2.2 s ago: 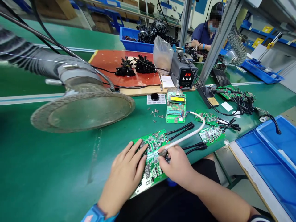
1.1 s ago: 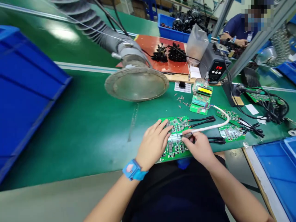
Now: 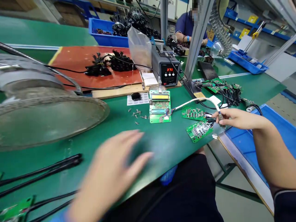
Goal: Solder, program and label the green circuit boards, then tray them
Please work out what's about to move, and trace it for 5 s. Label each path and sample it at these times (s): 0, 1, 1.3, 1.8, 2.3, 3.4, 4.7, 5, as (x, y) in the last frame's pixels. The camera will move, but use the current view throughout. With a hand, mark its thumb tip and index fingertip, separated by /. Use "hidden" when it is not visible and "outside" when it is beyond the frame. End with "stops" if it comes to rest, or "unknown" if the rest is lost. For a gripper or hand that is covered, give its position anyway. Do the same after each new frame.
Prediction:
green circuit board with black cables: (194, 114) (191, 122) (174, 139) (167, 139) (162, 139) (158, 141) stops
green circuit board with black cables: (199, 131) (202, 137) (185, 161) (177, 168) (179, 162) (179, 162) stops
white programming cable with probe: (206, 99) (204, 101) (196, 102) (193, 98) (194, 99) (189, 114) (189, 111) (190, 111)
right hand: (219, 122)/(212, 119) (221, 121)/(222, 123) (208, 133)/(207, 135) (192, 124)/(191, 125) (195, 116)/(197, 119) (169, 135)/(165, 131) (166, 133)/(163, 130) (166, 133)/(163, 130)

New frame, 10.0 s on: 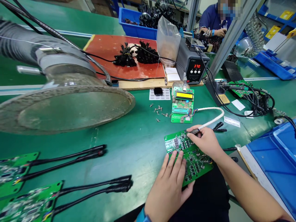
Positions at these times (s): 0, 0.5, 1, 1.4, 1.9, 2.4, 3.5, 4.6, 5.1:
white programming cable with probe: (219, 116) (220, 117) (224, 118) (230, 133) (229, 133) (228, 133) (225, 127) stops
right hand: (189, 134)/(187, 132) (190, 134)/(187, 132) (194, 138)/(192, 134) (205, 163)/(202, 158) (203, 160)/(200, 155) (203, 159)/(201, 155) (198, 156)/(195, 152) stops

